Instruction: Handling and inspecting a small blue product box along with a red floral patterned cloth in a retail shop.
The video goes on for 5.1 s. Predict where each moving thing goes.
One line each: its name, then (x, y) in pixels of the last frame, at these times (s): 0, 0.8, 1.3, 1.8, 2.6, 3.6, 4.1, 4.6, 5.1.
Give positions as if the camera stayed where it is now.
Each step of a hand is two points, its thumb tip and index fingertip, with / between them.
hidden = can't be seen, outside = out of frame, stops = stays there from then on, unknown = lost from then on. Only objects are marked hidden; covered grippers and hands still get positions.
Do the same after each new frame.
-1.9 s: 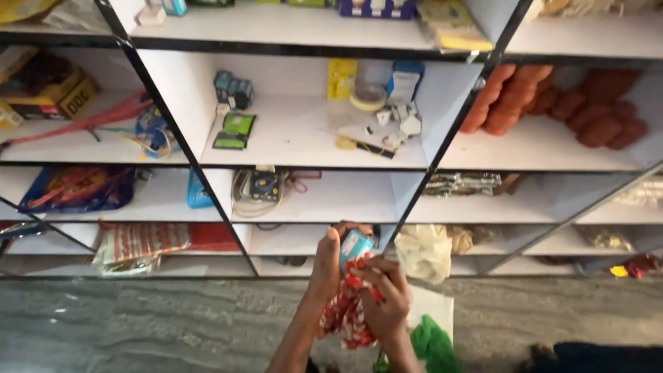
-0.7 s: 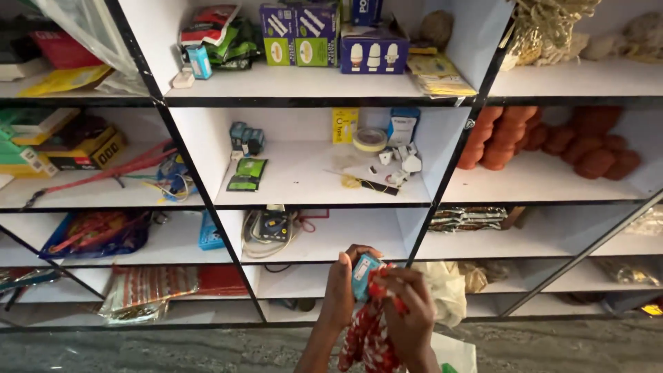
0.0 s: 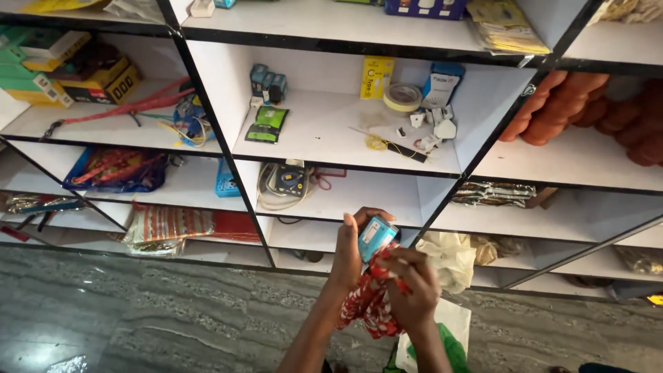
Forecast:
left hand: (342, 218)/(388, 221) (369, 217)/(387, 219) (373, 221)/(392, 215) (371, 220)/(391, 213) (374, 224)/(385, 220) (372, 227)/(381, 223) (374, 227)/(382, 224) (371, 224)/(379, 220) (369, 228)/(373, 224)
right hand: (395, 267)/(385, 258) (393, 259)/(382, 254) (401, 256)/(394, 246) (402, 251)/(394, 239) (394, 258)/(385, 251) (397, 256)/(388, 247) (395, 260)/(388, 248) (381, 260)/(374, 255) (388, 257)/(382, 252)

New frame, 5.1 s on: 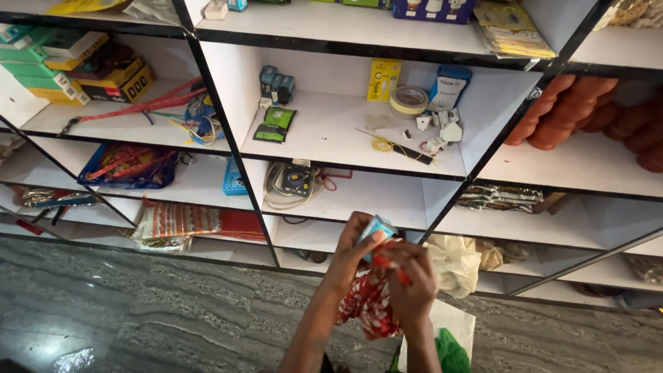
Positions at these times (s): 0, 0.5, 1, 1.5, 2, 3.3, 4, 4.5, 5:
small blue product box: (375, 234) (378, 245) (373, 237) (384, 237) (383, 238) (362, 212) (367, 228) (365, 237) (363, 235)
red floral cloth: (370, 297) (375, 294) (390, 303) (386, 298) (379, 295) (374, 276) (381, 294) (364, 286) (365, 294)
left hand: (372, 230)/(376, 225) (367, 232)/(376, 224) (378, 249)/(378, 220) (383, 253)/(395, 228) (381, 254)/(393, 231) (350, 213)/(353, 192) (360, 221)/(370, 203) (355, 216)/(380, 205) (351, 216)/(371, 212)
right hand: (390, 259)/(384, 253) (404, 253)/(397, 246) (429, 255)/(430, 246) (409, 262)/(400, 254) (408, 257)/(400, 254) (398, 233)/(387, 223) (387, 249)/(373, 237) (387, 237)/(378, 228) (388, 245)/(379, 230)

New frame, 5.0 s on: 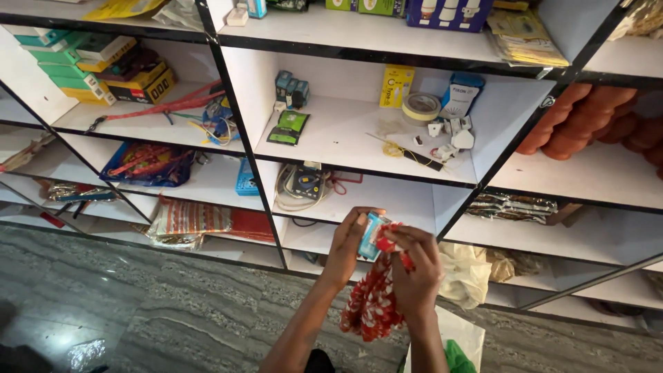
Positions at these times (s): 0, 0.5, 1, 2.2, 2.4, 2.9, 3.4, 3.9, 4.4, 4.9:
small blue product box: (372, 237) (374, 236) (376, 230) (391, 237) (389, 238) (384, 232) (379, 236) (380, 238) (380, 243) (388, 243)
red floral cloth: (372, 296) (372, 289) (392, 298) (381, 298) (385, 294) (390, 298) (379, 304) (383, 296) (383, 299) (381, 304)
left hand: (361, 218)/(381, 215) (364, 220)/(381, 214) (379, 241)/(376, 213) (382, 241)/(394, 224) (384, 242)/(392, 225) (383, 246)/(383, 214) (369, 232)/(384, 224) (375, 232)/(384, 220) (385, 244)/(383, 231) (373, 234)/(391, 227)
right hand: (397, 249)/(388, 233) (393, 251)/(383, 240) (434, 249)/(429, 242) (410, 258)/(401, 250) (415, 254)/(408, 244) (428, 256)/(424, 247) (400, 268)/(387, 257) (404, 256)/(396, 249) (423, 250)/(420, 243) (427, 259)/(432, 246)

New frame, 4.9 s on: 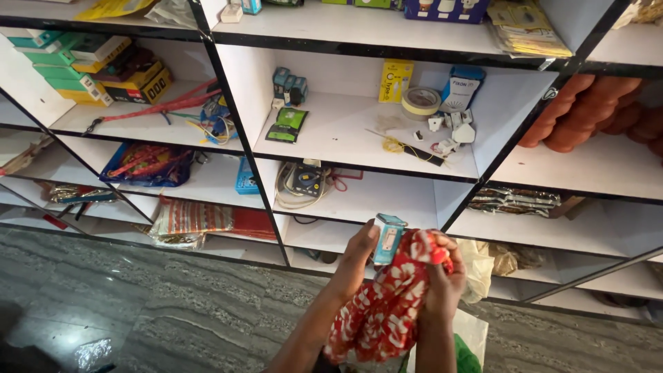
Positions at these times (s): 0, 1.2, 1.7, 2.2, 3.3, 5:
small blue product box: (387, 239) (394, 250) (389, 248) (390, 245) (399, 245) (405, 249)
red floral cloth: (382, 300) (392, 299) (392, 301) (387, 301) (392, 320) (386, 312)
left hand: (372, 230)/(390, 223) (382, 240)/(393, 225) (386, 241)/(394, 235) (382, 237)/(389, 240) (395, 250)/(393, 234) unknown
right hand: (428, 254)/(433, 240) (423, 255)/(419, 251) (420, 259)/(416, 250) (411, 261)/(408, 253) (409, 266)/(412, 233) (422, 267)/(432, 238)

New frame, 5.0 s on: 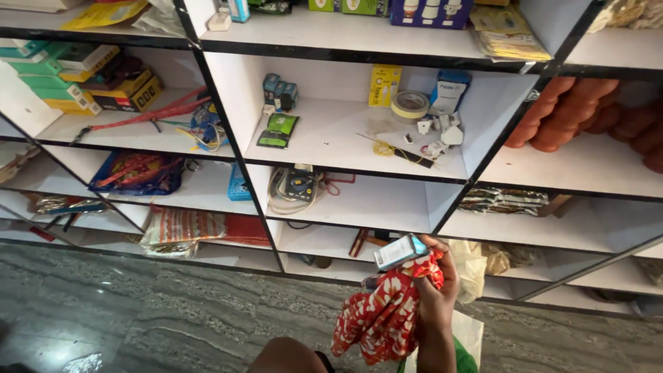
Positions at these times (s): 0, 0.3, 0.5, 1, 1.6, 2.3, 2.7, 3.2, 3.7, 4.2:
small blue product box: (400, 252) (400, 252) (402, 251) (391, 226) (367, 214) (365, 218) (363, 224) (363, 227) (365, 233) (368, 227)
red floral cloth: (382, 315) (382, 314) (403, 309) (380, 296) (366, 280) (373, 265) (363, 280) (366, 282) (369, 290) (378, 286)
right hand: (417, 269)/(426, 240) (416, 268)/(426, 240) (417, 270)/(430, 240) (394, 244)/(409, 239) (375, 249)/(370, 237) (392, 226)/(393, 211) (385, 236)/(387, 224) (386, 237)/(389, 226) (395, 233)/(399, 230) (418, 234)/(415, 220)

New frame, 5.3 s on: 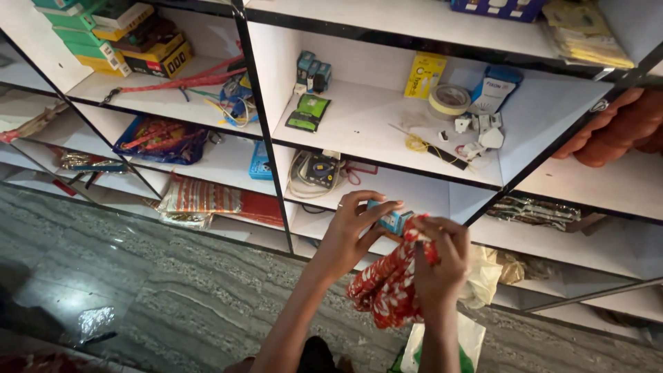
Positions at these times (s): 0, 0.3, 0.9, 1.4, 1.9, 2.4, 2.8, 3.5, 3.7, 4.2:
small blue product box: (391, 219) (395, 225) (395, 226) (399, 226) (399, 227) (400, 230) (402, 225) (385, 212) (391, 215) (393, 221)
left hand: (385, 231)/(400, 204) (390, 238)/(401, 207) (389, 227)/(397, 200) (391, 225)/(402, 202) (391, 221)/(402, 200) (395, 226)/(405, 206) (396, 222)/(405, 201) (381, 215)/(372, 189) (389, 216)/(384, 185) (391, 220)/(386, 204)
right hand: (423, 234)/(420, 223) (427, 233)/(429, 222) (414, 252)/(408, 238) (411, 249)/(407, 239) (416, 254)/(411, 240) (424, 237)/(425, 225) (419, 235)/(420, 225) (422, 251)/(420, 238) (420, 246)/(420, 235) (416, 249)/(420, 241)

